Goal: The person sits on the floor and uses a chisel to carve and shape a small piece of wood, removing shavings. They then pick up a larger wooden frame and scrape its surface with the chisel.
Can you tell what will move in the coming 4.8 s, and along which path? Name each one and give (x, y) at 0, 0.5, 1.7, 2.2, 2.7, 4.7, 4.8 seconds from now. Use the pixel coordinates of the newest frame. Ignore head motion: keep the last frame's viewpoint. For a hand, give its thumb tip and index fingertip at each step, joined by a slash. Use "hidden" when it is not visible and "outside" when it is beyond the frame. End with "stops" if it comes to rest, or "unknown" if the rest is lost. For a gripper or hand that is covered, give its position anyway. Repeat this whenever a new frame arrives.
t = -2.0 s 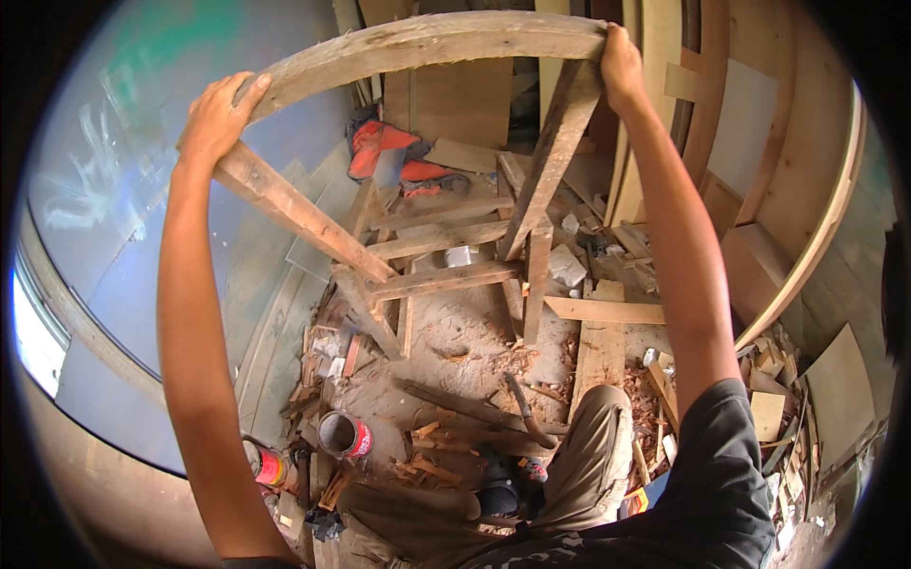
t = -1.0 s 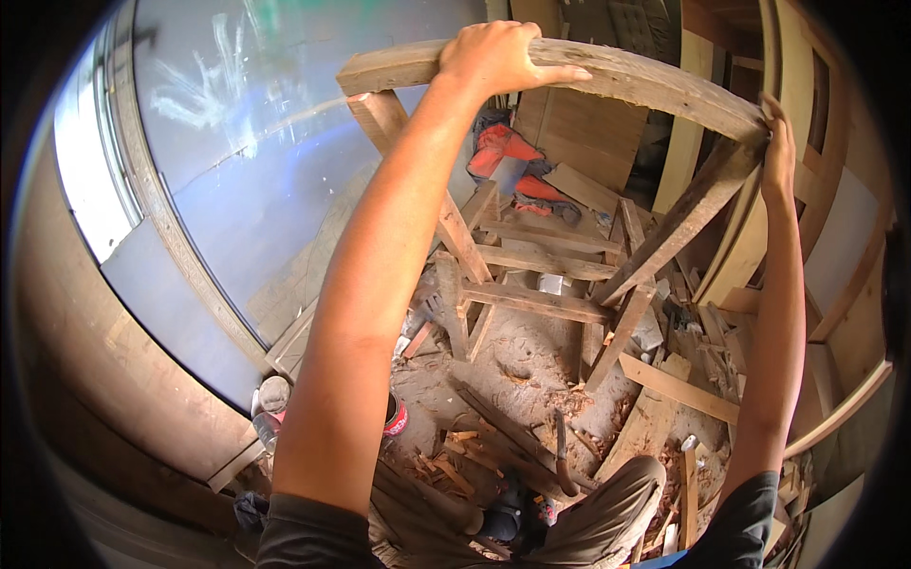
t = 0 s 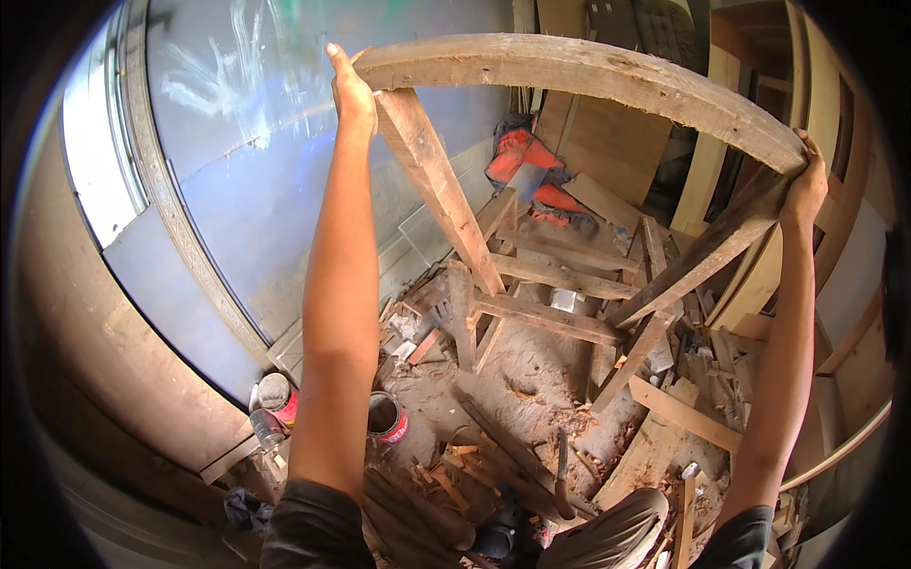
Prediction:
weathered wooden beam: (598, 68) (603, 73) (385, 74) (425, 74) (619, 72) (637, 85) (638, 87)
long chisel-like blade with wooden handle: (561, 475) (561, 475) (561, 475) (565, 475) (595, 417) (852, 343) (851, 349)
left hand: (324, 48)/(370, 50) (320, 51)/(356, 56) (606, 69)/(560, 35) (630, 68)/(585, 44) (601, 84)/(589, 38) (554, 78)/(626, 49) (553, 79)/(625, 50)
right hand: (814, 152)/(796, 128) (810, 148)/(790, 125) (717, 299)/(708, 304) (551, 493)/(562, 490) (604, 438)/(592, 437) (810, 296)/(782, 293) (809, 294)/(780, 291)

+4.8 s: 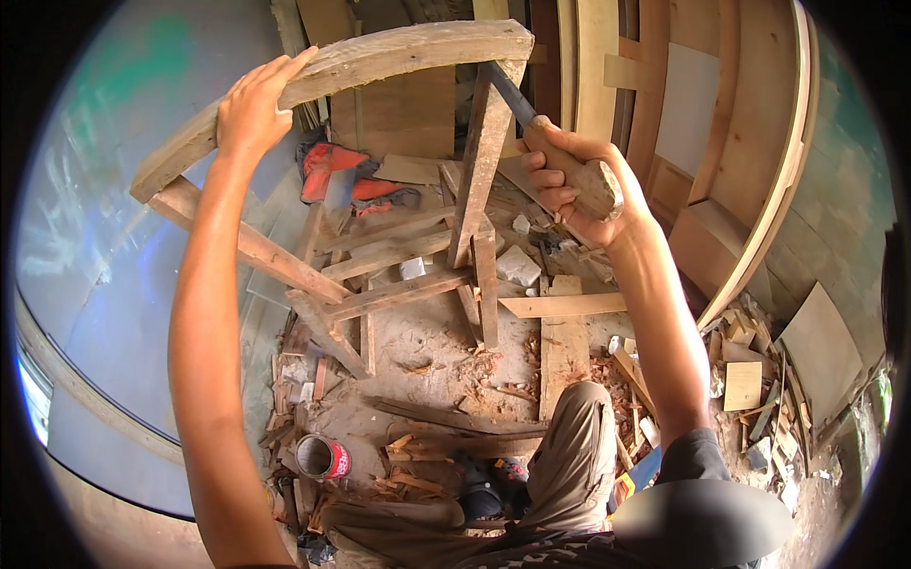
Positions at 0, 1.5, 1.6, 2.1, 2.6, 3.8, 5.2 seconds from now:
weathered wooden beam: (337, 65) (331, 61) (333, 60) (327, 65) (316, 68) (294, 78) (310, 71)
long chisel-like blade with wooden handle: (538, 128) (530, 101) (524, 94) (514, 97) (459, 270) (204, 84) (192, 272)
left hand: (269, 102)/(312, 45) (267, 98)/(310, 41) (267, 98)/(311, 42) (265, 96)/(309, 42) (313, 68)/(303, 42) (111, 150)/(135, 136) (139, 153)/(158, 135)
right hand: (556, 129)/(528, 145) (541, 100)/(520, 111) (533, 95)/(512, 108) (547, 95)/(514, 107) (477, 282)/(457, 289) (364, 62)/(386, 37) (177, 305)/(190, 287)

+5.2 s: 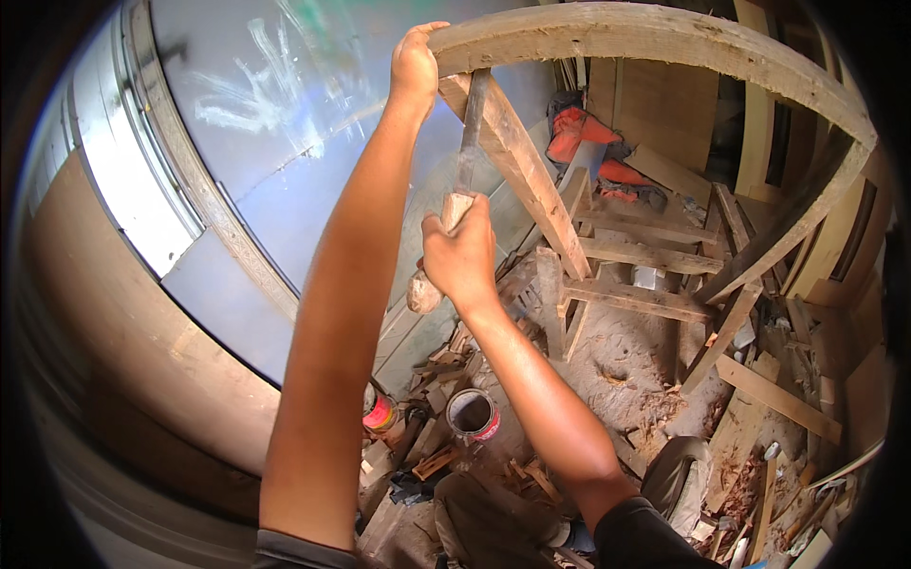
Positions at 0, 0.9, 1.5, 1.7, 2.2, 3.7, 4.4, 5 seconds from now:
weathered wooden beam: (666, 36) (660, 38) (658, 35) (660, 33) (662, 35) (658, 23) (641, 50) (654, 331)
long chisel-like blade with wooden handle: (463, 188) (429, 138) (432, 130) (435, 119) (428, 133) (629, 467) (682, 489) (682, 489)
left hand: (422, 31)/(450, 22) (421, 35)/(451, 24) (429, 36)/(459, 28) (433, 36)/(462, 27) (423, 35)/(454, 26) (436, 6)/(425, 44) (410, 61)/(427, 133) (518, 400)/(542, 423)
right hand: (434, 217)/(456, 204) (405, 149)/(444, 140) (413, 140)/(447, 103) (413, 128)/(442, 93) (410, 150)/(438, 118) (619, 482)/(633, 471) (646, 471)/(675, 456) (720, 302)/(699, 289)

